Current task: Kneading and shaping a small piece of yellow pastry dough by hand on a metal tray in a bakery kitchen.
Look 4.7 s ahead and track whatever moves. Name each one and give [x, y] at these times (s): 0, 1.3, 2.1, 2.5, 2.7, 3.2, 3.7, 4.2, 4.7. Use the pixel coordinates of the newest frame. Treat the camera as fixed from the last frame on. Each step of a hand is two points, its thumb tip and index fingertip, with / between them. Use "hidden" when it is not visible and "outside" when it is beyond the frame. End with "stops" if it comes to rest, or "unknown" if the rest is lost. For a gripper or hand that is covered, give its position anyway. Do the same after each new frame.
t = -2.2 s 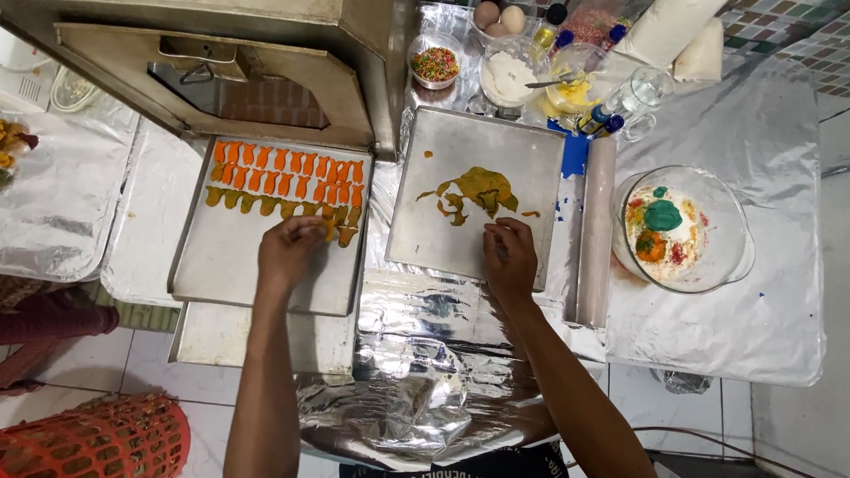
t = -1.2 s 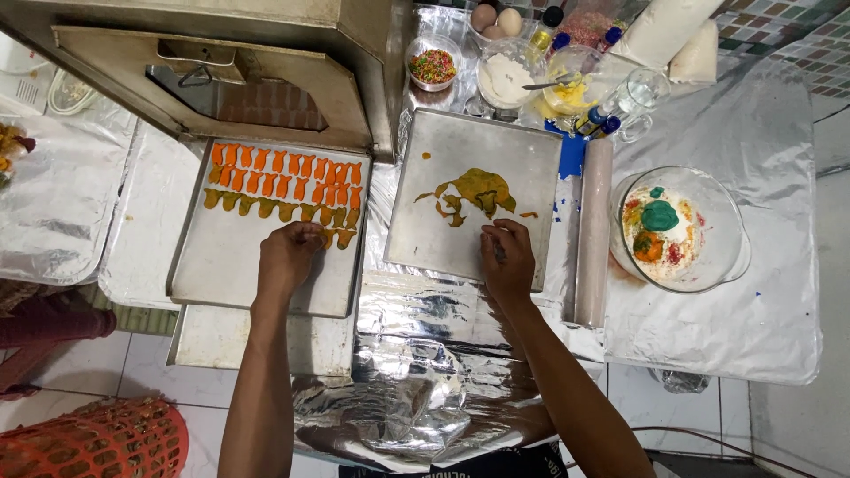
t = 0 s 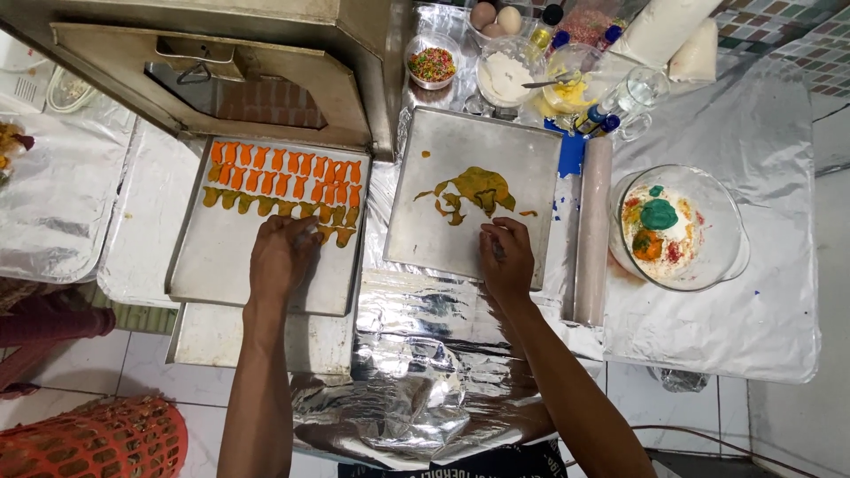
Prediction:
small metal cookie cutter: [485, 200] [485, 200] [483, 200] [508, 193] stops
left hand: [315, 237]/[314, 222] [464, 209]/[468, 196] [465, 210]/[464, 194] [465, 216]/[470, 210] [467, 222]/[479, 214] [462, 218]/[472, 212] [461, 215]/[472, 211] [462, 217]/[472, 211] [466, 220]/[479, 207]
right hand: [484, 234]/[483, 227] [489, 217]/[490, 208] [493, 209]/[487, 211] [515, 204]/[511, 202] [489, 214]/[496, 205] [491, 218]/[491, 211] [484, 213]/[487, 208] [495, 206]/[493, 206] [486, 213]/[488, 202]

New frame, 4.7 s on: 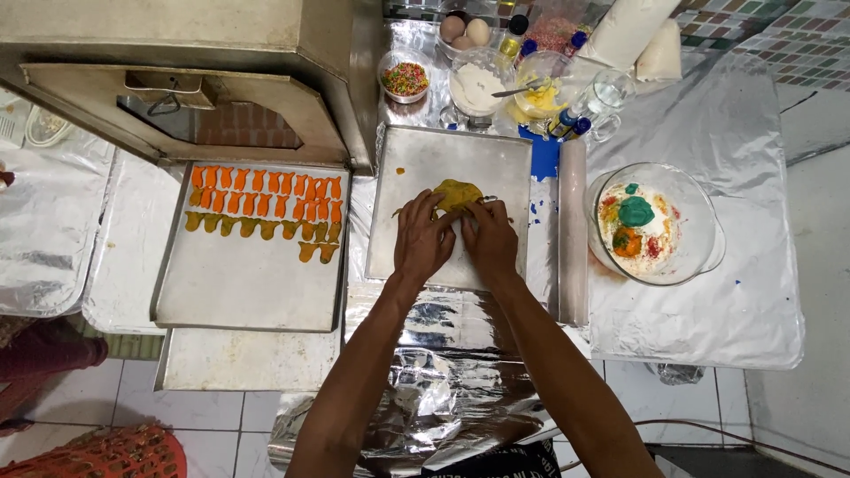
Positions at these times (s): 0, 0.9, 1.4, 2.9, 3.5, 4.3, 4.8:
yellow cut-out dough piece: hidden hidden [432, 185] [445, 225] [446, 229] [445, 230] [440, 222]
left hand: [447, 227]/[458, 214] [448, 214]/[451, 210] [436, 195]/[431, 175] [441, 234]/[447, 215] [439, 232]/[447, 221] [437, 227]/[445, 215] [437, 226]/[437, 206]
right hand: [466, 219]/[468, 208] [460, 229]/[454, 214] [461, 226]/[457, 217] [460, 227]/[458, 214] [457, 232]/[451, 222] [462, 226]/[456, 225] [462, 221]/[458, 218]

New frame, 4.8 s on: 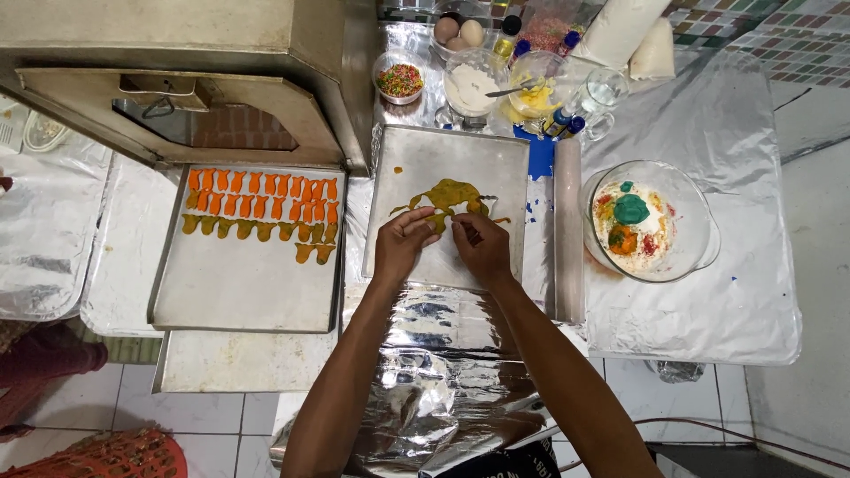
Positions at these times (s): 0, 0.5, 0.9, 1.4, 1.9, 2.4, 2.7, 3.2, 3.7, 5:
yellow cut-out dough piece: [436, 223] [415, 216] [326, 230] [287, 247] stops
left hand: [433, 227]/[432, 207] [411, 225]/[406, 206] [321, 236]/[321, 220] [284, 249]/[282, 234] [280, 249]/[282, 237] [277, 253]/[278, 242] [277, 252]/[277, 240] [293, 227]/[298, 216] [443, 223]/[440, 205] [446, 225]/[452, 219]
right hand: [457, 222]/[453, 219] [458, 222]/[454, 220] [458, 221]/[453, 220] [456, 222]/[452, 222] [456, 222]/[452, 222] [456, 224]/[452, 223] [456, 223]/[452, 223] [488, 209]/[482, 209] [485, 221]/[483, 204] [492, 213]/[487, 207]

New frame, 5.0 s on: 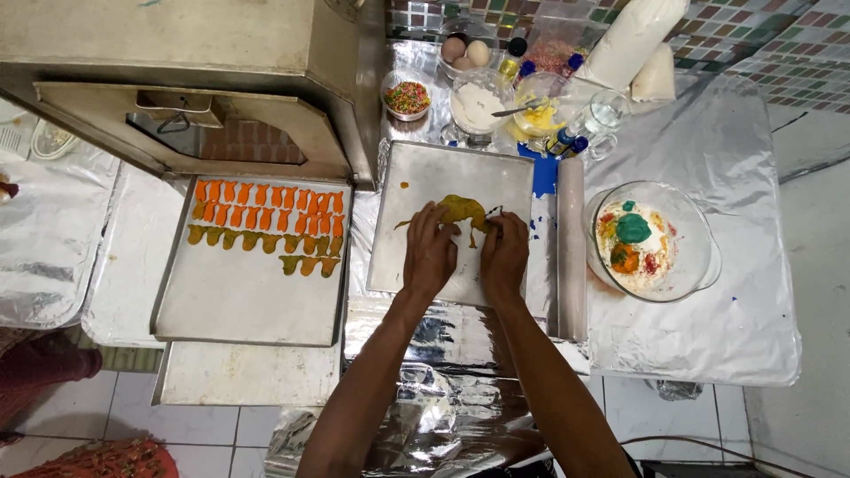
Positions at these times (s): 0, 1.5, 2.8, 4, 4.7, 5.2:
yellow dough sheet: [461, 208] [461, 208] [436, 216] [431, 227] [429, 227] [442, 215]
left hand: [450, 239]/[456, 233] [432, 230]/[432, 203] [423, 230]/[427, 207] [423, 231]/[431, 212] [422, 230]/[428, 211] [440, 221]/[430, 203]
right hand: [496, 228]/[491, 222] [448, 225]/[445, 218] [439, 213]/[436, 205] [447, 214]/[448, 217] [446, 216]/[443, 216] [450, 209]/[452, 204]

